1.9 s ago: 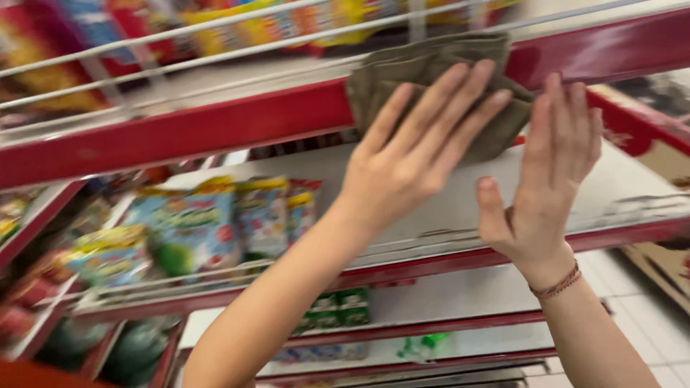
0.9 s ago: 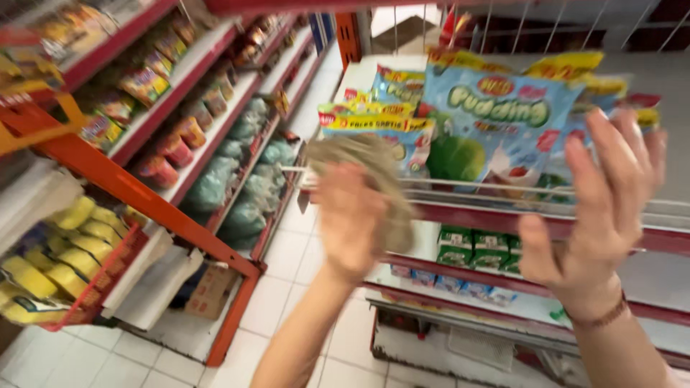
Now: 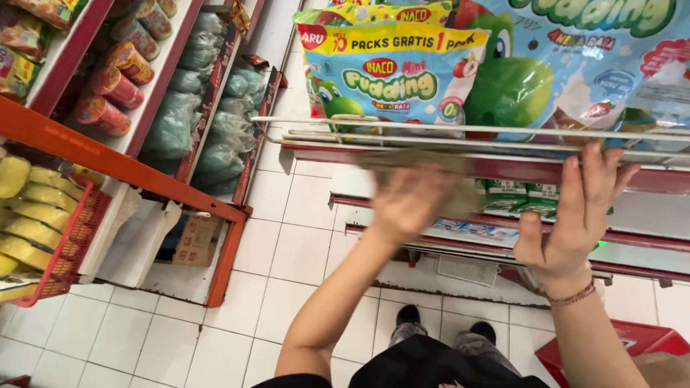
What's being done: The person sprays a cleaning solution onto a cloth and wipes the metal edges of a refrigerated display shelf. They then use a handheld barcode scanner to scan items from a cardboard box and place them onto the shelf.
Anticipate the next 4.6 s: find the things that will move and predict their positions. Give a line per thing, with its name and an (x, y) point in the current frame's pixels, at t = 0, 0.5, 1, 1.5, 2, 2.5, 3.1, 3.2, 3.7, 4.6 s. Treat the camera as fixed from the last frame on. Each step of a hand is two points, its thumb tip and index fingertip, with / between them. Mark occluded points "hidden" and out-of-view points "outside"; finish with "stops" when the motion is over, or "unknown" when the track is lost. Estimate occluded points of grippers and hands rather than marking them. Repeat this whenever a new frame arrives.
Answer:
olive green cloth: (423, 181) (368, 171) outside outside outside outside outside outside (537, 165) (512, 186)
left hand: (434, 191)/(441, 176) (392, 181)/(391, 164) (676, 203)/outside outside outside outside outside outside (531, 183)/(561, 162) (519, 210)/(546, 173)
right hand: (532, 210)/(575, 153) (556, 224)/(595, 171) outside outside outside outside outside outside outside (559, 180)/(567, 178)

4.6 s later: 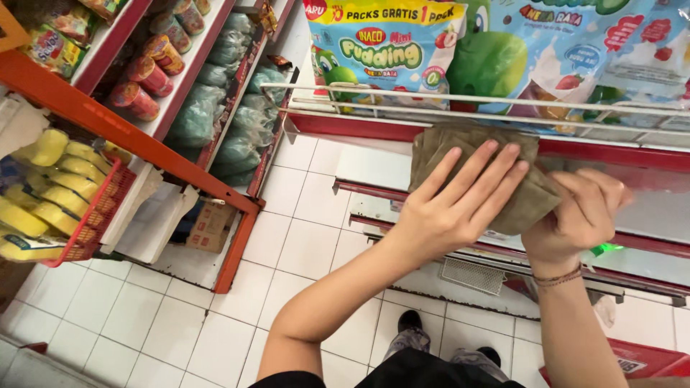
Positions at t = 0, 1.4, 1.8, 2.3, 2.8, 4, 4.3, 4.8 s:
olive green cloth: (482, 175) (404, 169) (610, 186) outside outside outside outside (535, 183)
left hand: (488, 197)/(512, 163) (415, 198)/(434, 149) (616, 193)/(658, 160) outside outside outside outside (544, 189)/(572, 171)
right hand: (535, 181)/(542, 178) (539, 180)/(536, 185) outside outside outside outside outside (603, 250)/(640, 205)

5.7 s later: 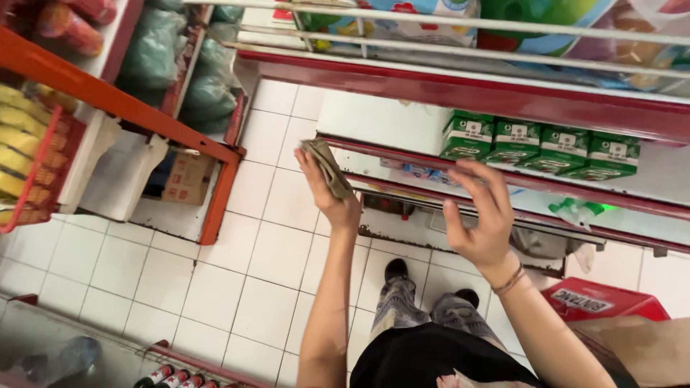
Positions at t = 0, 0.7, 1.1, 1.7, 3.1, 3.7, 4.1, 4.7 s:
olive green cloth: (327, 168) (364, 170) (457, 188) (583, 200) outside (489, 185) (351, 155) (412, 161)
left hand: (335, 172)/(307, 149) (382, 176)/(362, 157) (455, 195)/(471, 181) (575, 206)/(615, 198) outside (477, 194)/(520, 187) (348, 169)/(378, 156) (410, 180)/(425, 154)
right hand: (448, 200)/(452, 177) (441, 227)/(441, 208) (474, 241)/(476, 220) (588, 278)/(602, 260) outside (537, 231)/(543, 212) (445, 200)/(453, 164) (440, 202)/(438, 178)

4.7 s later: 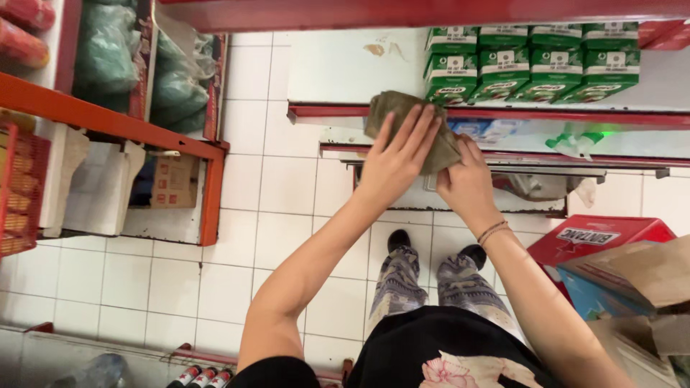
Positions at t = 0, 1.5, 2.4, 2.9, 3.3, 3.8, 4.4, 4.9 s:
olive green cloth: (412, 130) (552, 143) outside outside outside outside hidden hidden
left hand: (412, 152)/(426, 121) (561, 161)/(581, 125) outside outside outside outside outside outside
right hand: (447, 169)/(442, 145) (630, 182)/(653, 155) outside outside outside outside outside outside

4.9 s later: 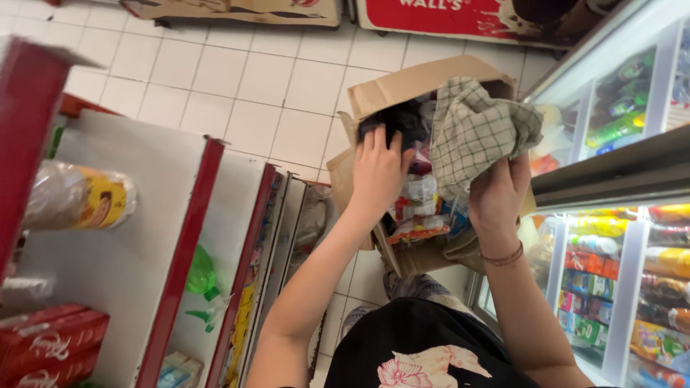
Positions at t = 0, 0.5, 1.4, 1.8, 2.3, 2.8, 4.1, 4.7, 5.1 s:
green checkered cloth: (478, 131) (285, 228) hidden hidden hidden hidden hidden hidden hidden
left hand: (404, 152)/(397, 130) (295, 247)/(285, 218) unknown
right hand: (497, 151)/(503, 128) (349, 212)/(328, 188) unknown

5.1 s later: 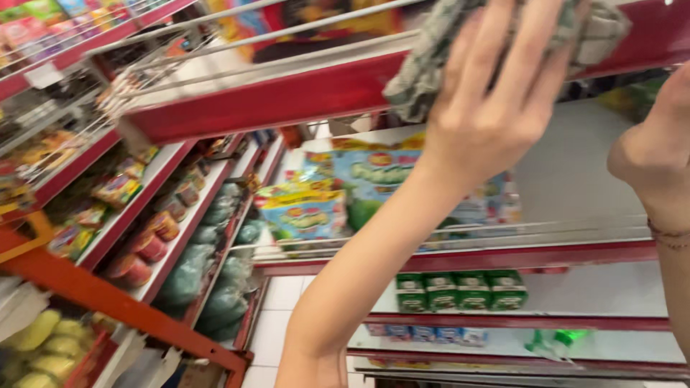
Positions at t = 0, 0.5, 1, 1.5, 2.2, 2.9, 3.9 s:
green checkered cloth: (501, 45) outside outside outside outside outside (376, 99)
left hand: (540, 48)/(555, 18) outside outside outside outside outside (369, 124)/(439, 79)

